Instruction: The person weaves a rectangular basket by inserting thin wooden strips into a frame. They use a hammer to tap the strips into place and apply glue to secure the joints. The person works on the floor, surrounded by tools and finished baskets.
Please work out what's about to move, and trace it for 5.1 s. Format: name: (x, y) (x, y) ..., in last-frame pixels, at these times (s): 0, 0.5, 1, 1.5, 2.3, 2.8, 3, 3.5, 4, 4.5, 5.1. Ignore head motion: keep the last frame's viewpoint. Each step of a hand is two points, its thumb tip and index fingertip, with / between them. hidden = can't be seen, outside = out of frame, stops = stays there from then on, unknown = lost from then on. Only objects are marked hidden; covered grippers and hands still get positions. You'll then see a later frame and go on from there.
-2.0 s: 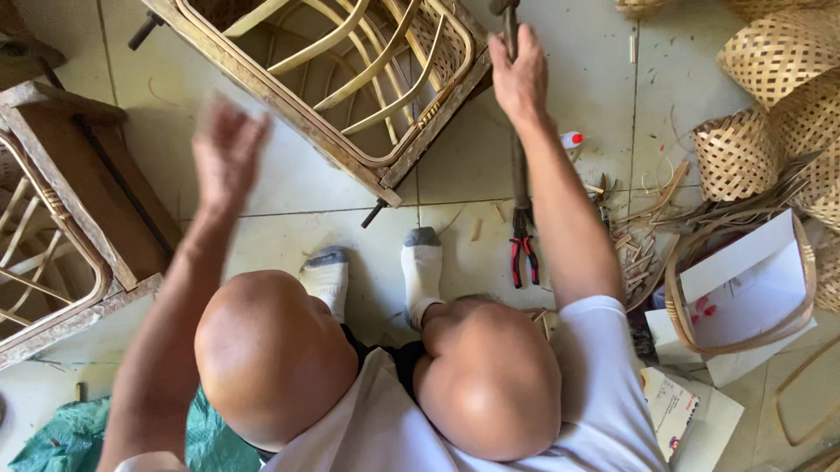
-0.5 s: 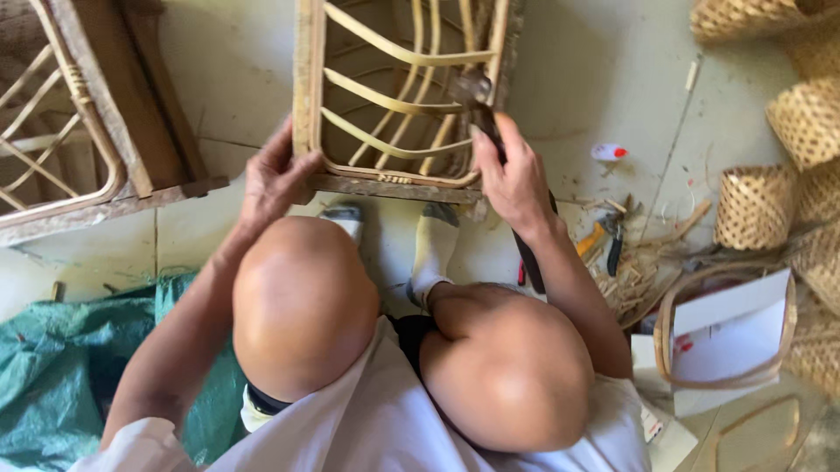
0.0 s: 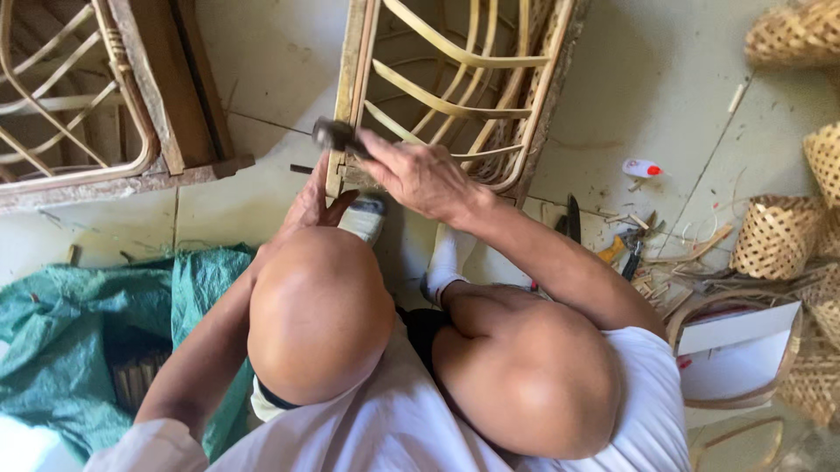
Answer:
wooden mold with rectangular basket: (453, 89) (457, 103) (450, 113) (457, 106) (466, 76) (463, 54) (458, 54) (461, 76) (458, 103) (461, 117) (466, 110)
hammer: (357, 144) (513, 223) (488, 215) (508, 216) (606, 84) (507, 56) (468, 44) (370, 15) (419, 206) (545, 274) (479, 213)
left hand: (358, 197)/(335, 143) (383, 197)/(394, 162) (384, 190)/(413, 172) (385, 193)/(415, 175) (371, 145)/(367, 106) (364, 132)/(348, 88) (362, 134)/(346, 92) (316, 136)/(335, 131) (330, 155)/(327, 132) (374, 186)/(425, 175) (376, 186)/(427, 175)
right hand: (367, 164)/(359, 128) (521, 237)/(528, 213) (497, 233)/(503, 206) (517, 233)/(518, 211) (608, 99)/(589, 100) outside outside (383, 30)/(371, 13) (444, 229)/(442, 192) (533, 271)/(552, 244) (492, 234)/(499, 201)

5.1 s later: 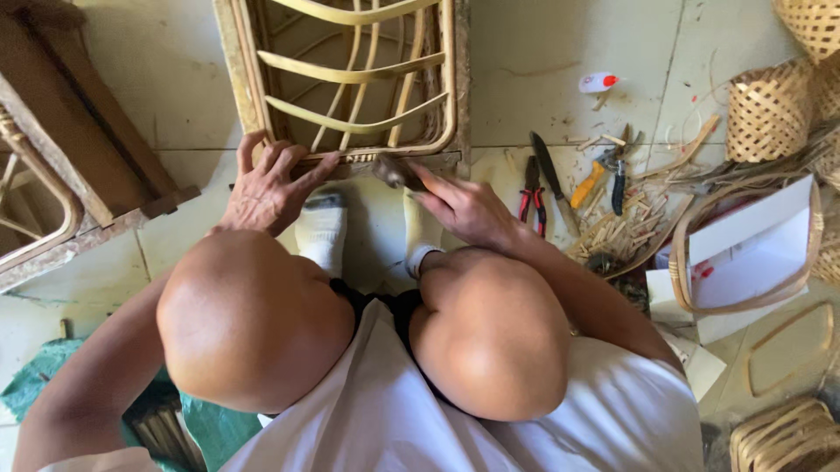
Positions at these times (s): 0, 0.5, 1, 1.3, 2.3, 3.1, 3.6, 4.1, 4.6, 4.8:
wooden mold with rectangular basket: (352, 79) (344, 66) (308, 66) (300, 79) (299, 80) (302, 81) (295, 82) (296, 82) (297, 70) (302, 63)
hammer: (412, 180) (497, 231) (464, 226) stops
red-handled pliers: (532, 195) (532, 195) (532, 195) (519, 198) (380, 133) (389, 134) (357, 143) (349, 142) (348, 130) (274, 119)
left hand: (296, 184)/(338, 158) (312, 179)/(337, 155) (288, 178)/(284, 176) (261, 153)/(273, 189) (266, 152)/(278, 175) (261, 152)/(277, 186) (254, 152)/(278, 184) (258, 152)/(280, 185) (257, 155)/(277, 188) (252, 155)/(271, 182)
right hand: (422, 198)/(417, 163) (500, 235)/(513, 224) (497, 227)/(516, 219) (514, 223)/(533, 216) (438, 137)/(404, 124) (447, 147)/(407, 126) (411, 145)/(382, 133) (401, 134)/(403, 134) (391, 125)/(369, 119) (324, 95)/(299, 103)

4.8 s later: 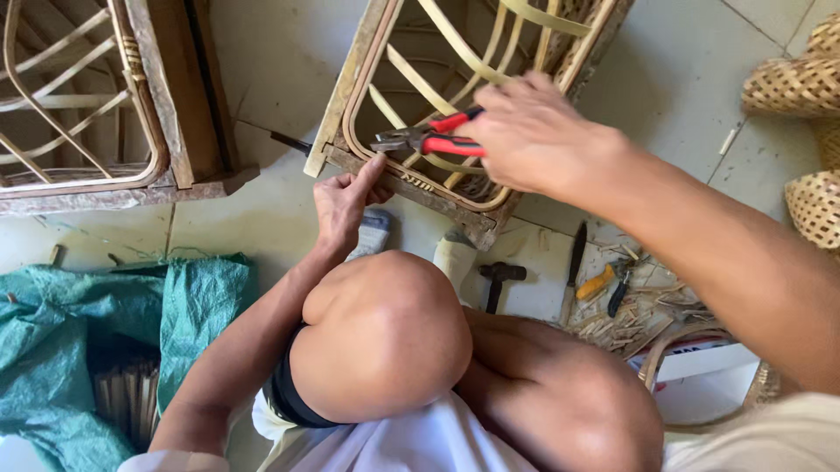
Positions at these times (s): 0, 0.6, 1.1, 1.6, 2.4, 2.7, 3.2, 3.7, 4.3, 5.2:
wooden mold with rectangular basket: (466, 98) (468, 80) (463, 87) (472, 115) (504, 93) (495, 80) (507, 86) (513, 82) (456, 58) (458, 43)
red-handled pliers: (428, 139) (398, 133) (421, 140) (465, 142) (533, 230) (544, 219) (520, 222) stops
glue bottle with red cap: (643, 194) (643, 194) (643, 194) (643, 194) (643, 194) (643, 194) (643, 194) (641, 189) outside outside
left hand: (376, 156)/(377, 184) (377, 158)/(376, 184) (381, 154)/(379, 181) (357, 196)/(344, 174) (389, 175)/(420, 147) (391, 187)/(413, 155) (401, 193)/(421, 153) (389, 207)/(409, 159) (371, 11)/outside (379, 5)/outside
right hand: (503, 145)/(465, 137) (453, 120)/(458, 113) (476, 153)/(472, 144) (476, 174)/(479, 181) (544, 251)/(535, 258) (536, 233)/(542, 243) (611, 209)/(636, 213) (637, 179)/(643, 189) (586, 6)/outside outside

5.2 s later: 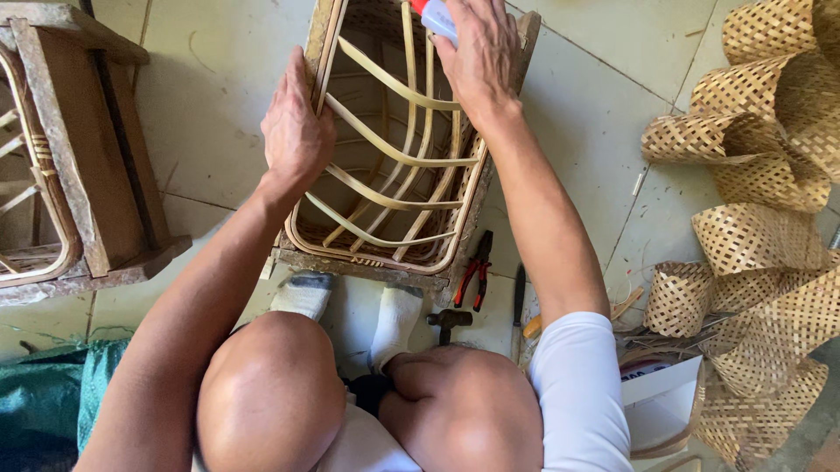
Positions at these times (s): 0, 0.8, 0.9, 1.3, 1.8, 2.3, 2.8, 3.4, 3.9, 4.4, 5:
wooden mold with rectangular basket: (398, 138) (403, 140) (404, 141) (403, 143) (405, 144) (406, 150) (407, 150) (405, 150) (407, 154) (404, 156) (399, 158)
glue bottle with red cap: (436, 16) (476, 38) (476, 38) (496, 43) (522, 50) (545, 67) (555, 83) (527, 130) (514, 163) (511, 164) (502, 202)
left hand: (326, 103)/(292, 40) (328, 107)/(298, 46) (328, 107)/(298, 47) (323, 108)/(298, 46) (326, 106)/(301, 45) (325, 105)/(299, 45) (319, 99)/(297, 45) (321, 98)/(308, 40) (328, 98)/(313, 38) (325, 95)/(313, 35) (314, 94)/(303, 37)
right hand: (440, 37)/outside (477, 56)/(492, 29) (478, 55)/(491, 28) (493, 60)/(506, 35) (519, 67)/(529, 37) (538, 82)/(554, 56) (543, 101)/(560, 85) (529, 126)/(507, 134) (519, 158)/(499, 166) (514, 161)/(495, 169) (503, 202)/(485, 210)

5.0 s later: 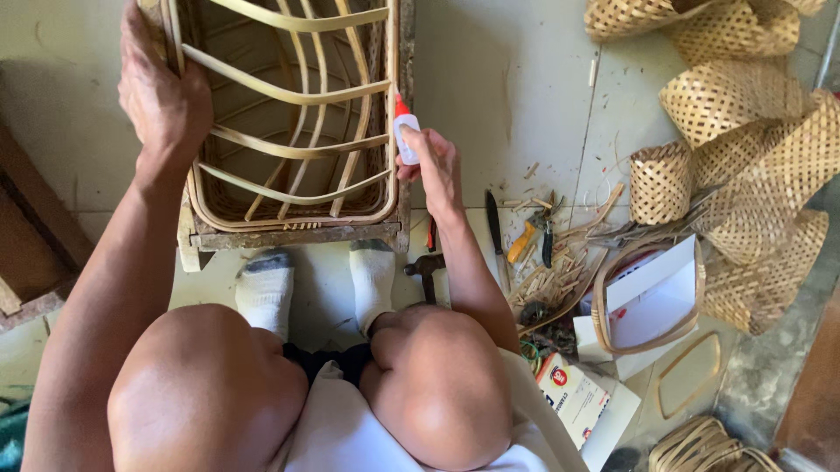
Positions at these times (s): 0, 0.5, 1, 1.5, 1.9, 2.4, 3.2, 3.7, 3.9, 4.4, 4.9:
wooden mold with rectangular basket: (289, 115) (287, 119) (287, 123) (294, 125) (294, 128) (299, 146) (301, 154) (297, 150) (296, 149) (300, 147) (295, 139)
glue bottle with red cap: (406, 132) (404, 126) (408, 166) (409, 181) (411, 220) (427, 228) (421, 224) (398, 226) (386, 230) (367, 238) (341, 237)
left hand: (175, 69)/(127, 4) (171, 68)/(121, 6) (176, 61)/(145, 15) (179, 60)/(155, 31) (182, 53)/(162, 31) (218, 186)/(166, 141) (231, 220)/(195, 190) (231, 223)/(188, 192) (230, 224)/(186, 193) (226, 226)/(182, 194) (223, 227)/(179, 196)
right hand: (412, 132)/(404, 146) (410, 126)/(402, 139) (414, 164)/(403, 172) (415, 180)/(405, 192) (417, 220)/(407, 229) (421, 242)/(436, 215) (428, 235)/(428, 211) (405, 235)/(401, 214) (395, 240)/(389, 217) (371, 248)/(369, 224) (347, 244)/(342, 226)

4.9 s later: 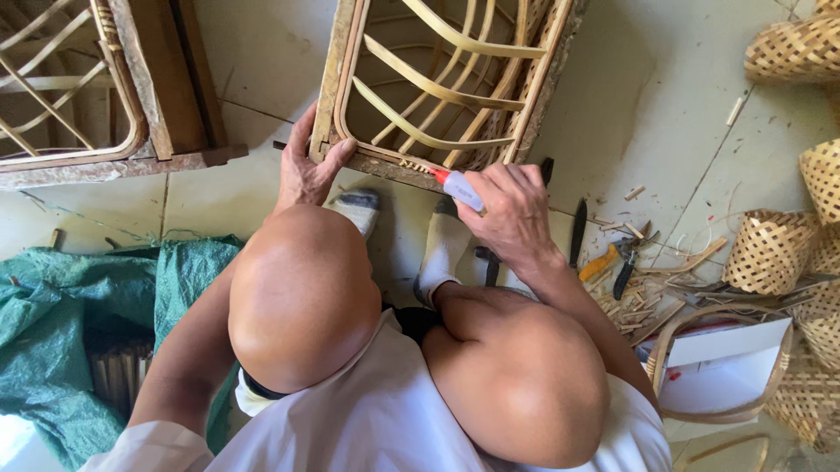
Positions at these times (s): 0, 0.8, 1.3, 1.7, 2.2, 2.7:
wooden mold with rectangular basket: (446, 87) (454, 83) (459, 82) stops
glue bottle with red cap: (459, 189) (434, 184) (400, 178) (400, 94) (368, 78) (370, 69)
left hand: (352, 143)/(324, 103) (326, 131)/(327, 105) (323, 132)/(327, 106) (314, 130)/(326, 107) stops
right hand: (460, 199)/(467, 178) (428, 196)/(440, 176) (399, 186)/(413, 175) (419, 97)/(408, 70) (379, 57)/(367, 46) (382, 39)/(377, 33)

